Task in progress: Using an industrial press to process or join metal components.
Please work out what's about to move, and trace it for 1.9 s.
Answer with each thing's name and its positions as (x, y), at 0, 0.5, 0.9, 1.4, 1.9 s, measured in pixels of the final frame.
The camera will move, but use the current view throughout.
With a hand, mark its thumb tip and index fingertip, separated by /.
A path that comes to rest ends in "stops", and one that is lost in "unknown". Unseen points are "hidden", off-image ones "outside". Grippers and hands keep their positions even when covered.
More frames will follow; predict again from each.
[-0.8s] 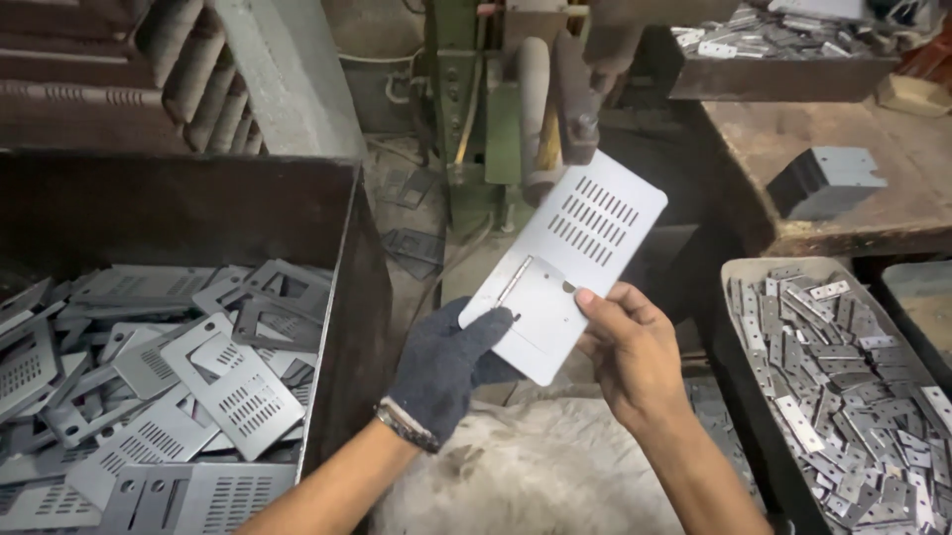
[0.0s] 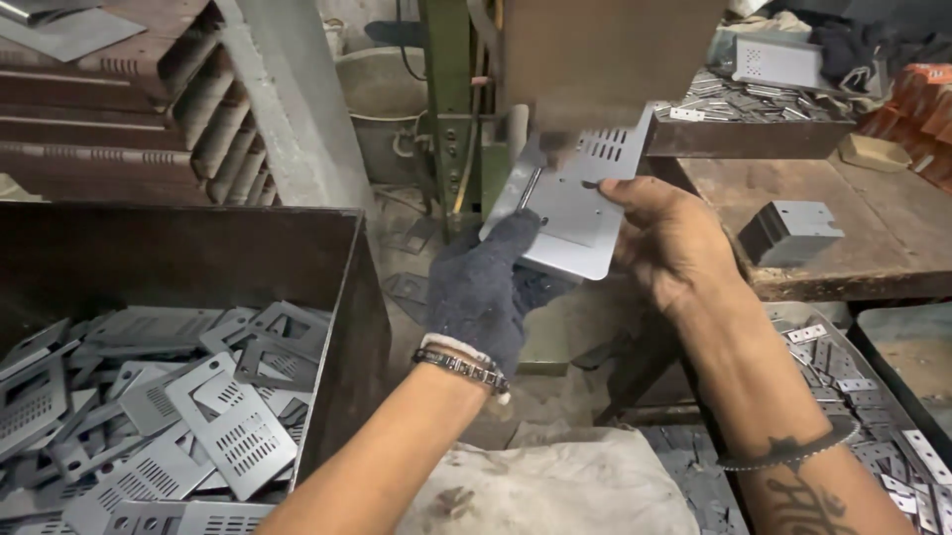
left hand: (525, 218)/(533, 213) (532, 258)/(507, 206) (541, 236)/(523, 193) (543, 232)/(525, 193) (549, 218)/(518, 175)
right hand: (616, 186)/(610, 178) (617, 189)/(614, 183) (618, 168)/(612, 164) (620, 166)/(610, 162) (627, 158)/(616, 149)

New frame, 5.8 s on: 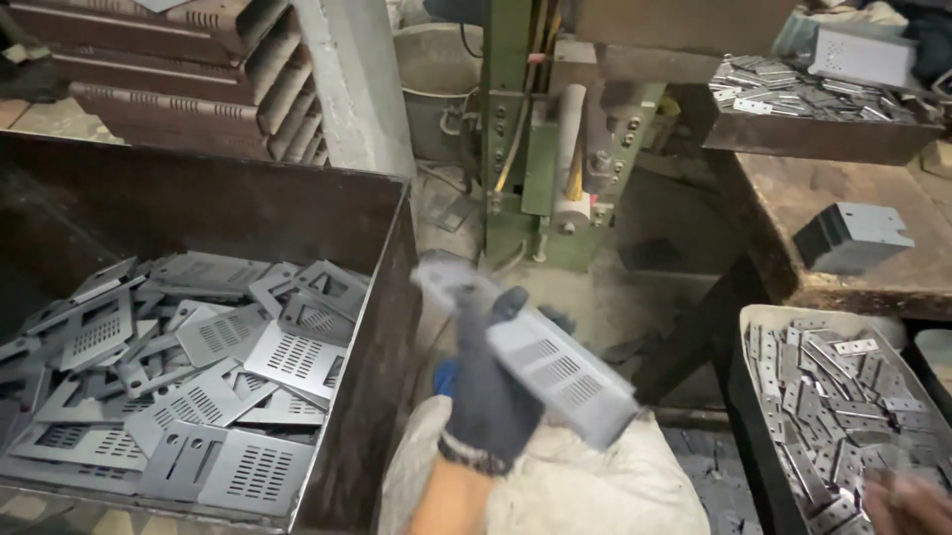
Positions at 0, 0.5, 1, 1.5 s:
vented metal plate with rectangular cutout: (524, 351) (559, 359) (570, 367) (583, 292)
small metal hinge: hidden (589, 322) (595, 327) (637, 305)
left hand: (459, 300)/(521, 299) (620, 398)/(556, 289) (614, 403)/(560, 290) (627, 389)/(603, 324)
right hand: (927, 472)/(907, 458) (595, 338)/(592, 322) (621, 358)/(627, 331) (668, 325)/(651, 316)

